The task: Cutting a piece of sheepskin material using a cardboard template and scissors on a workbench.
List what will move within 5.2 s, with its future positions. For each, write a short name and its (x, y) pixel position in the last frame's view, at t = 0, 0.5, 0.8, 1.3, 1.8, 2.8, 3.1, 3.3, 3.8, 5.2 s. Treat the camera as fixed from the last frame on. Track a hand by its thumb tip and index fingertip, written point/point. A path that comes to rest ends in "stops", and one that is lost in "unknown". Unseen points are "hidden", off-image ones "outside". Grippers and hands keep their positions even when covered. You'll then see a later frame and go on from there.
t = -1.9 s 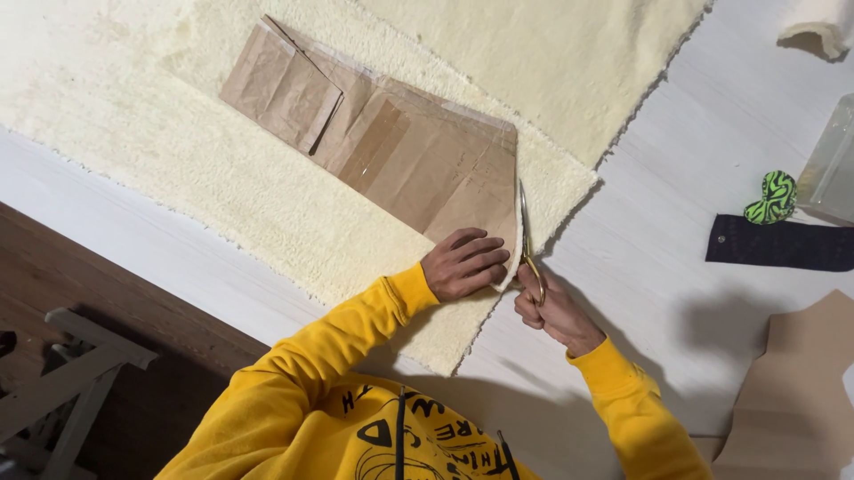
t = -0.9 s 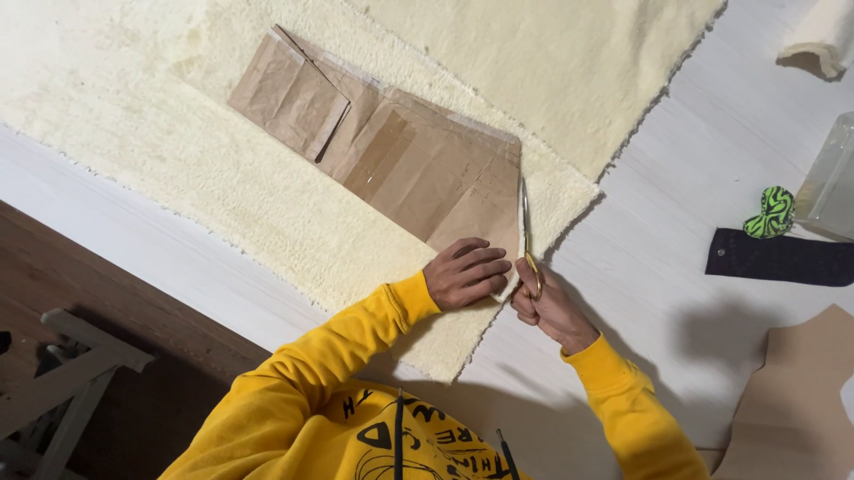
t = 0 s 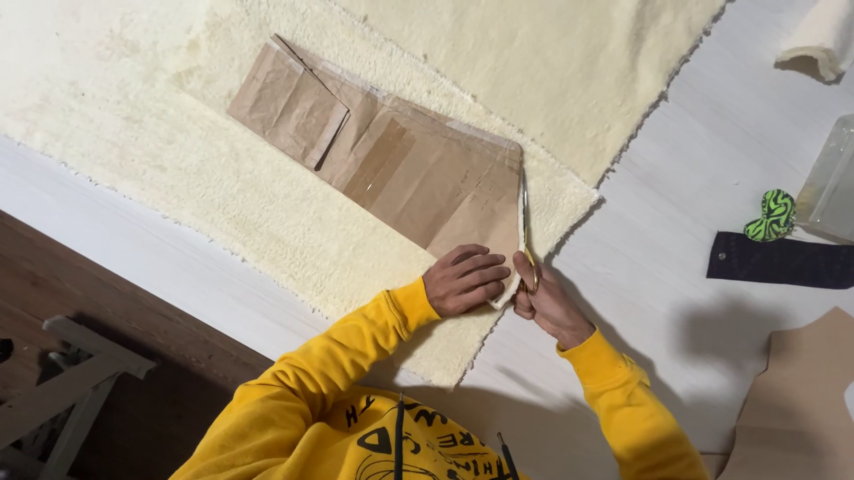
gold-handled scissors: (527, 237) (526, 232) (527, 220) (528, 214) (529, 208) (529, 197) (530, 186) (531, 191) (531, 183) (627, 203)
right hand: (521, 255)/(521, 273) (518, 248)/(508, 255) (527, 237)/(518, 259) (526, 229)/(514, 249) (523, 221)/(507, 231) (520, 214)/(506, 226) (527, 199)/(507, 213) (522, 208)/(510, 224) (523, 199)/(516, 222) (558, 200)/(616, 200)

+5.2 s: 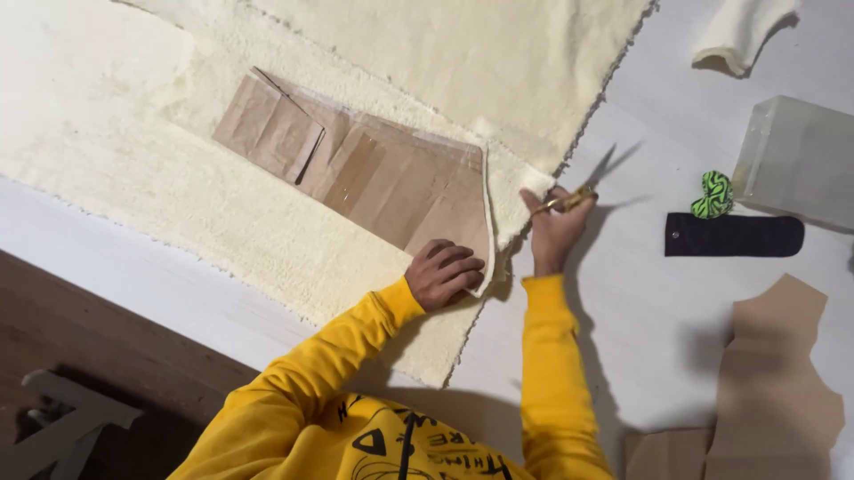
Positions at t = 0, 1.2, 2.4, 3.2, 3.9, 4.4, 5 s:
gold-handled scissors: (584, 189) (704, 320) (537, 250) (576, 272) (618, 362) (439, 348) (265, 317)
small triangular sheepskin offcut: (523, 187) (596, 303) (596, 303) (572, 296) (604, 298) stops
left hand: (477, 282)/(479, 272) (505, 266)/(516, 241) (512, 259)/(517, 244) (540, 300)/(551, 286) (499, 317)/(512, 288) (290, 247)/(288, 226) (228, 144)/(234, 108)
right hand: (523, 193)/(575, 188) (666, 326)/(667, 335) (554, 267)/(566, 278) (580, 278)/(591, 296) (660, 417)/(599, 399) (455, 404)/(436, 382) (254, 355)/(248, 364)

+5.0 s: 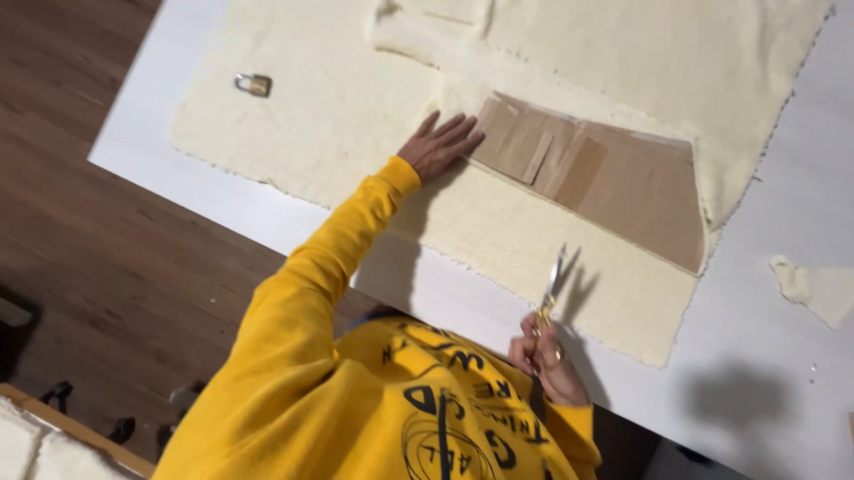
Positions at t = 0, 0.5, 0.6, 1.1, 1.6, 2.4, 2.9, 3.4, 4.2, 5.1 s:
gold-handled scissors: (548, 300) (476, 215) (455, 208) (438, 192) (445, 185) (448, 175) (450, 167) (454, 159) (458, 150) (431, 208)
left hand: (466, 162)/(481, 131) (461, 156)/(468, 139) (460, 157)/(464, 143) (447, 148)/(452, 138) (448, 144)/(454, 136) (448, 146)/(453, 139) (445, 143)/(452, 137) (446, 141)/(449, 136) (445, 146)/(449, 141) (445, 166)/(475, 116)
right hand: (553, 331)/(529, 343) (478, 233)/(464, 254) (454, 220)/(443, 241) (439, 199)/(422, 223) (435, 197)/(426, 220) (436, 185)/(429, 209) (436, 178)/(430, 202) (440, 171)/(436, 196) (446, 161)/(440, 183) (420, 224)/(413, 242)

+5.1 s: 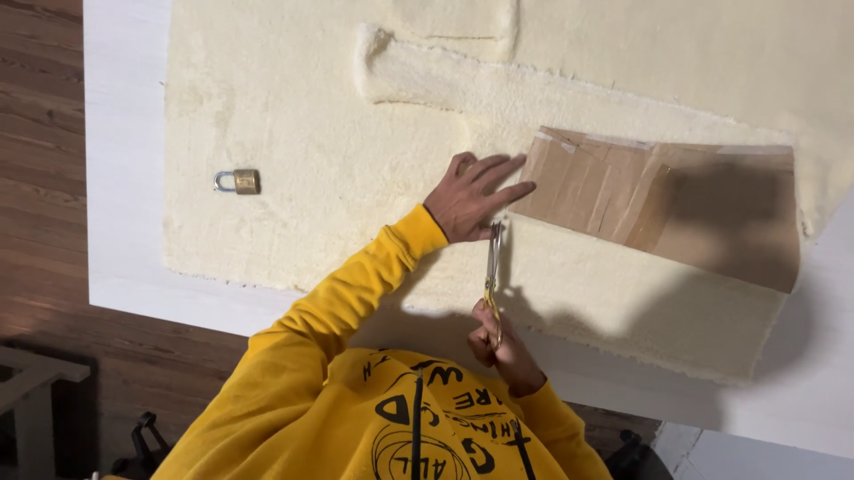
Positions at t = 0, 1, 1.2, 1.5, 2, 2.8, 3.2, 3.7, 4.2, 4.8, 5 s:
gold-handled scissors: (491, 283) (511, 256) (510, 250) (509, 246) (517, 225) (520, 205) (521, 198) (522, 191) (525, 187) (518, 203) (516, 203)
left hand: (498, 233)/(532, 183) (511, 241)/(539, 154) (499, 220)/(511, 195) (503, 209)/(507, 188) (505, 211)/(512, 190) (500, 214)/(505, 200) (500, 214)/(503, 201) (499, 214)/(502, 203) (498, 213)/(502, 202) (495, 190)/(498, 168) (499, 178)/(516, 149)
right hand: (485, 309)/(480, 324) (516, 280)/(499, 299) (525, 267)/(500, 289) (521, 262)/(501, 287) (518, 239)/(501, 263) (515, 224)/(507, 248) (516, 216)/(501, 239) (516, 206)/(502, 231) (525, 199)/(512, 229) (529, 211)/(510, 241) (527, 212)/(506, 243)

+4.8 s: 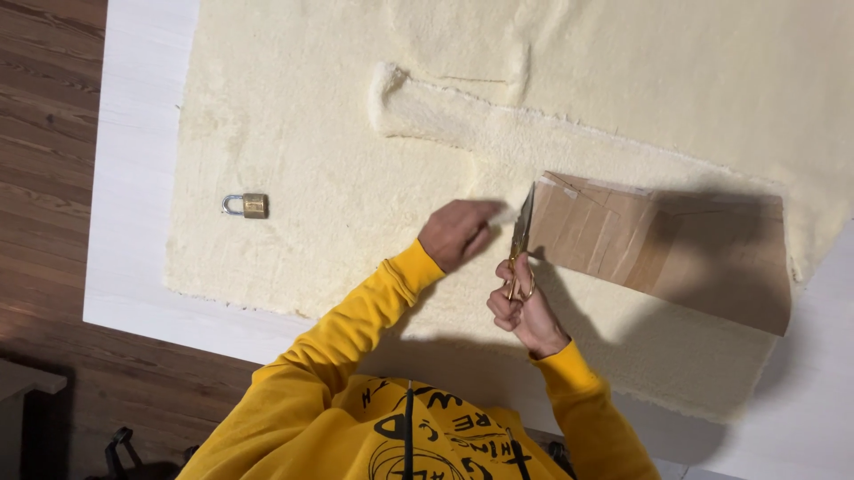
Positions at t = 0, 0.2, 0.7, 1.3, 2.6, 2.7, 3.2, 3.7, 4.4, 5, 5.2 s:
gold-handled scissors: (518, 244) (516, 245) (523, 241) (529, 218) (532, 209) (534, 206) (532, 209) (531, 211) (505, 331) (410, 421) (380, 443)
left hand: (495, 230)/(499, 209) (499, 218)/(517, 193) (515, 212)/(524, 182) (510, 216)/(522, 193) (508, 213)/(518, 195) (508, 214)/(518, 196) (512, 218)/(517, 197) (496, 249)/(501, 235) (470, 268)/(484, 258) (353, 337)/(355, 325) (320, 377)/(321, 370)
right hand: (528, 252)/(508, 280) (527, 254)/(505, 282) (532, 253)/(509, 280) (530, 233)/(514, 260) (525, 226)/(516, 249) (532, 222)/(520, 250) (531, 222)/(518, 248) (526, 225)/(514, 248) (513, 352)/(484, 369) (422, 444)/(393, 445) (369, 473)/(362, 474)

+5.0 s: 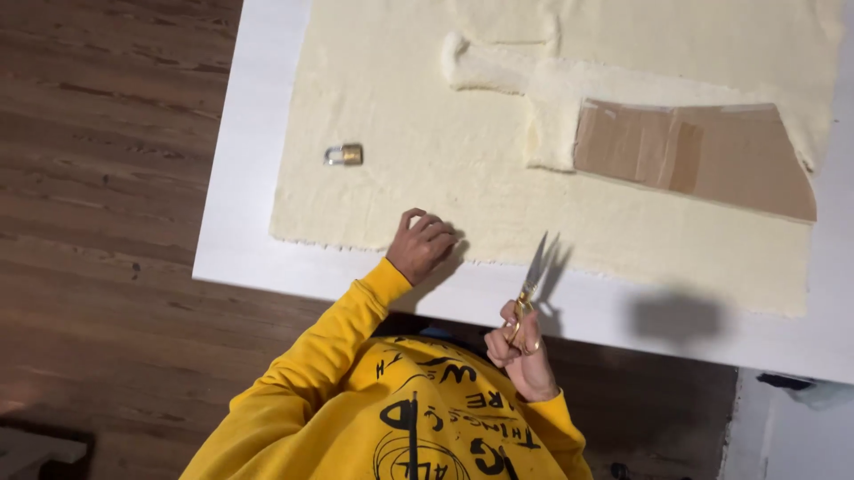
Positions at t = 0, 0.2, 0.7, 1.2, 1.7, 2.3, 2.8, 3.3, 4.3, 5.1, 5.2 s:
gold-handled scissors: (526, 293) (501, 320) (418, 329) (257, 292) (238, 213) (208, 81) outside (258, 41) (326, 172) stops
large cream sheepskin sheet: (554, 113) (554, 113) (554, 113) (554, 113) (554, 113) (554, 113) (554, 113) (554, 113) (457, 185) (464, 165) (461, 159)
left hand: (453, 249)/(455, 236) (426, 290)/(429, 278) (344, 311)/(345, 300) (168, 283)/(167, 275) (145, 205)/(151, 196) (103, 32)/(106, 27) outside outside outside (377, 28)/(389, 31) (380, 26)/(392, 28)
right hand: (542, 307)/(511, 325) (495, 348)/(484, 361) (391, 360)/(396, 365) (233, 311)/(230, 324) (220, 226)/(214, 231) (175, 81)/(179, 86) outside (251, 8)/(251, 33) (327, 146)/(317, 169) (332, 143)/(334, 168) (329, 153)/(331, 171)

